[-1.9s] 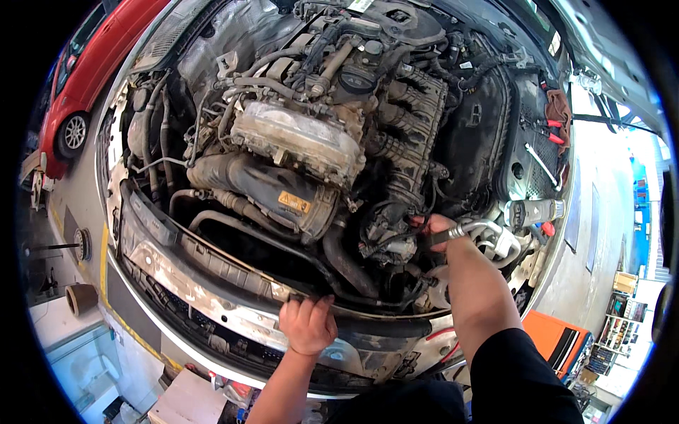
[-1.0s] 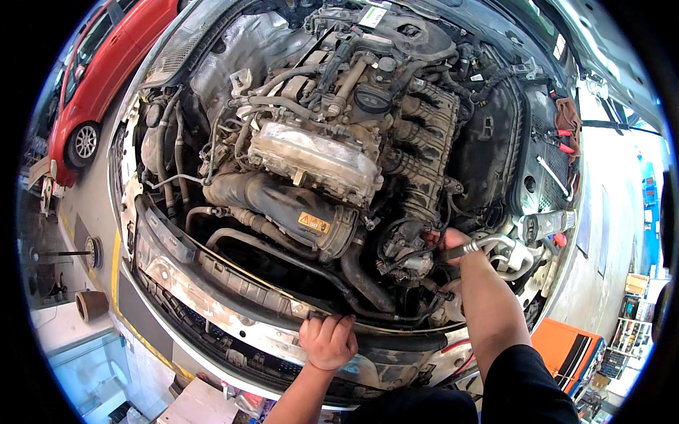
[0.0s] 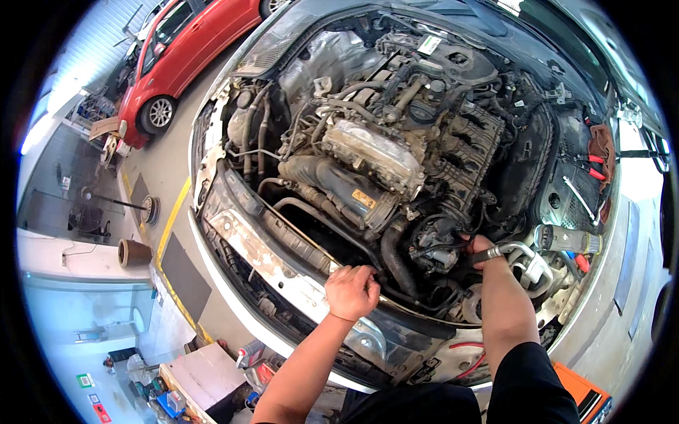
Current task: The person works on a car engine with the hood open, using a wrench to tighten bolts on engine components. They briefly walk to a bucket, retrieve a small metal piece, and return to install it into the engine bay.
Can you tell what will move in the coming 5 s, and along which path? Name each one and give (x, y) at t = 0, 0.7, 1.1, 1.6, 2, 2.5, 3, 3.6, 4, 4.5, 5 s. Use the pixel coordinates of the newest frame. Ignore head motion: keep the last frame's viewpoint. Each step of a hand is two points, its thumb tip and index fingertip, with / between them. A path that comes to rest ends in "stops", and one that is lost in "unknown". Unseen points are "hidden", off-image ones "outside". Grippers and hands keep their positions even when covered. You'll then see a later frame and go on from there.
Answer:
left hand: (371, 277)/(373, 274) (375, 276)/(375, 274) (370, 278)/(370, 276) (371, 280)/(367, 277) (371, 278)/(370, 274) (340, 269)/(347, 266) (429, 301)/(435, 294) (354, 265)/(356, 258) (356, 266)/(357, 258) (356, 267)/(356, 258) (352, 270)/(353, 262)
right hand: (459, 232)/(453, 238) (467, 227)/(461, 232) (462, 227)/(457, 231) (459, 230)/(454, 230) (463, 230)/(456, 230) (442, 235)/(441, 236) (431, 234)/(430, 234) (460, 223)/(455, 222) (464, 219)/(462, 225) (467, 218)/(465, 223) (460, 223)/(455, 227)

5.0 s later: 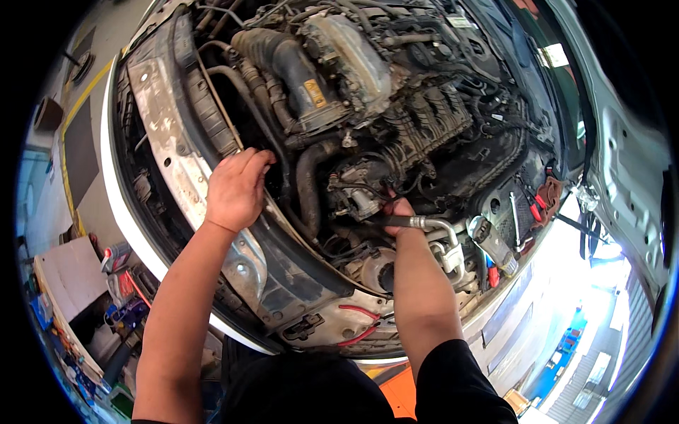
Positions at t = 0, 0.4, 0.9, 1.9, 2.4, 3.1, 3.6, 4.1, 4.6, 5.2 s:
small metal bolt: hidden hidden hidden (268, 155) (373, 223) hidden hidden hidden hidden hidden
left hand: (265, 169)/(270, 160) (264, 168)/(268, 160) (272, 165)/(277, 158) (270, 156)/(275, 150) (375, 219)/(378, 219) (343, 203)/(339, 194) (351, 199)/(358, 185) (347, 196)/(356, 181) (361, 210)/(364, 192) (355, 210)/(361, 188)
right hand: (386, 184)/(379, 185) (380, 185)/(376, 186) (385, 195)/(376, 192) (451, 314)/(471, 303) (419, 339)/(429, 329) (418, 341)/(425, 335) stops

